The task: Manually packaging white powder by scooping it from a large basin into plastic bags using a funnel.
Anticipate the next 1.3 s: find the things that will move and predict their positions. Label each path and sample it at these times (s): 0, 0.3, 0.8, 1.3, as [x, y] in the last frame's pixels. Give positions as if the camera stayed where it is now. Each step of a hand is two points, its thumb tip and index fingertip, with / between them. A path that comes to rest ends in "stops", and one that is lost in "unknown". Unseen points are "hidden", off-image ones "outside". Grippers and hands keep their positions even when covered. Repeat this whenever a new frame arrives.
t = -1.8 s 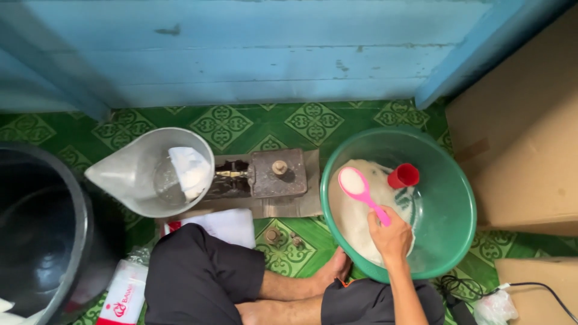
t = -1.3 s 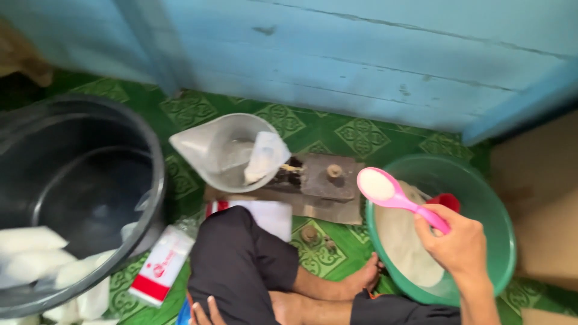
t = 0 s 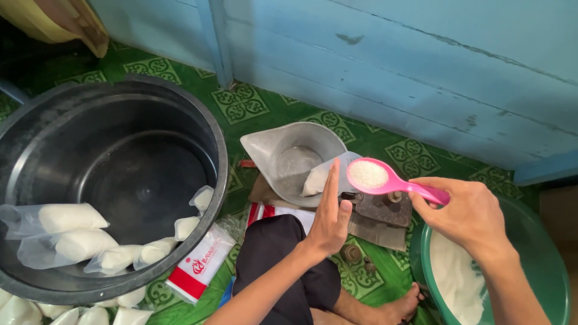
pink plastic scoop: [386, 181] [375, 178] [368, 178] [362, 174]
clear plastic bag of white powder: [324, 177] [323, 177] [336, 173] [337, 174]
left hand: [347, 202]/[337, 165] [343, 204]/[340, 163] [321, 175]/[327, 148] [317, 164]/[334, 153]
right hand: [417, 197]/[420, 185] [402, 192]/[408, 182] [395, 189]/[399, 182] [391, 179]/[396, 173]

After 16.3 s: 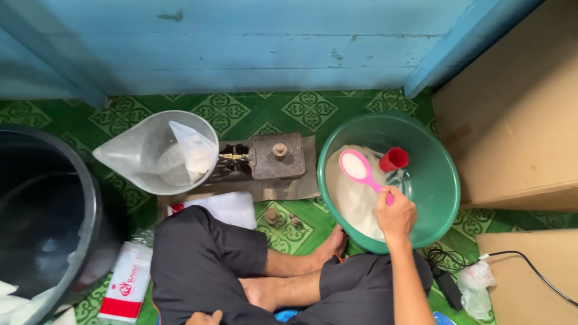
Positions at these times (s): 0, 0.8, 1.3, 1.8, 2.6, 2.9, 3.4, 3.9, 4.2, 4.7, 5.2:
pink plastic scoop: [362, 172] [263, 176] [226, 171] [202, 158] [171, 146] [171, 147] [182, 144] [179, 145] [190, 129] [322, 156] [367, 200]
clear plastic bag of white powder: [194, 151] [194, 151] [198, 150] [192, 153] [178, 161] [186, 160] [189, 155] stops
left hand: [217, 313]/outside [189, 245]/[187, 252] [165, 160]/[167, 143] [154, 171]/[157, 164] [143, 165]/[143, 164] [130, 158]/[155, 138] [124, 153]/[162, 133] [115, 157]/[152, 134] [118, 202]/[144, 173] [201, 254]/[190, 238] [206, 283]/[184, 260]
right hand: [385, 191]/[384, 189] [294, 188]/[298, 186] [254, 181]/[261, 176] [227, 163]/[233, 155] [188, 139]/[201, 140] [189, 137]/[202, 140] [194, 140]/[208, 141] [198, 149]/[205, 149] [214, 139]/[220, 135] [341, 182]/[342, 179] [370, 221]/[375, 221]

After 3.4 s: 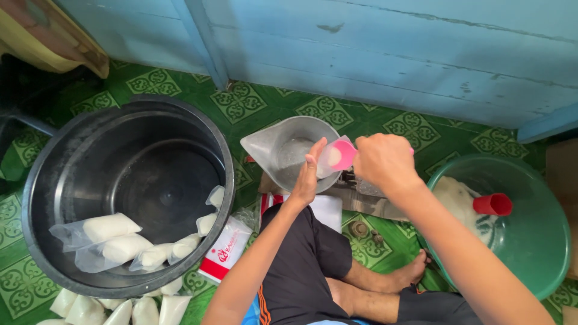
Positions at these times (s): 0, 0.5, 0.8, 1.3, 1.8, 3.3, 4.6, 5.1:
pink plastic scoop: [346, 154] [351, 156] [386, 150] [486, 198] [482, 242] [471, 226] [472, 226] [478, 230]
left hand: [306, 154]/[324, 139] [301, 157]/[319, 138] [302, 198]/[315, 175] [322, 254]/[316, 237] [311, 279]/[297, 254] [310, 276]/[300, 253] stops
right hand: [362, 154]/[371, 157] [370, 164]/[374, 165] [412, 165]/[411, 160] [506, 230]/[503, 225] [483, 265]/[486, 266] [474, 250]/[470, 247] [472, 250]/[471, 248] [482, 253]/[480, 253]

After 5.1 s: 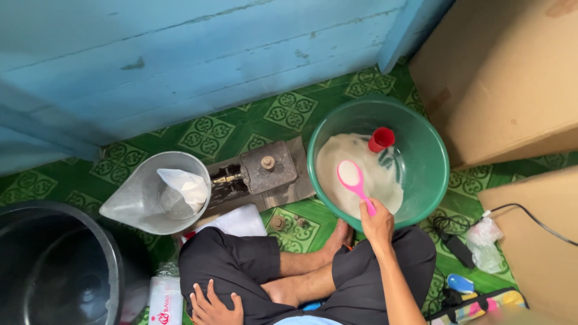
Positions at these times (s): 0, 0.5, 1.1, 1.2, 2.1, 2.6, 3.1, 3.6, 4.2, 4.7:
pink plastic scoop: [355, 183] [333, 191] [251, 189] [243, 189] [192, 187] [175, 190] [180, 186] [175, 189] [182, 193] [172, 183]
clear plastic bag of white powder: [187, 188] [187, 188] [187, 188] [187, 188] [189, 193] [184, 198] [169, 202] [178, 196] [176, 195] [157, 207]
left hand: [233, 297]/[210, 282] [235, 299]/[210, 285] [212, 286]/[187, 272] [189, 267]/[170, 255] [187, 169]/[186, 165] [189, 168]/[187, 162] [166, 167]/[170, 157] [135, 191]/[172, 181] [128, 196]/[169, 182] [130, 233]/[147, 210]
right hand: [363, 204]/[366, 202] [355, 210]/[358, 203] [278, 202]/[279, 189] [268, 201]/[271, 187] [211, 190]/[219, 176] [189, 188]/[199, 179] [192, 180]/[204, 171] [189, 182]/[202, 175] [201, 189]/[204, 188] [194, 190]/[198, 178]

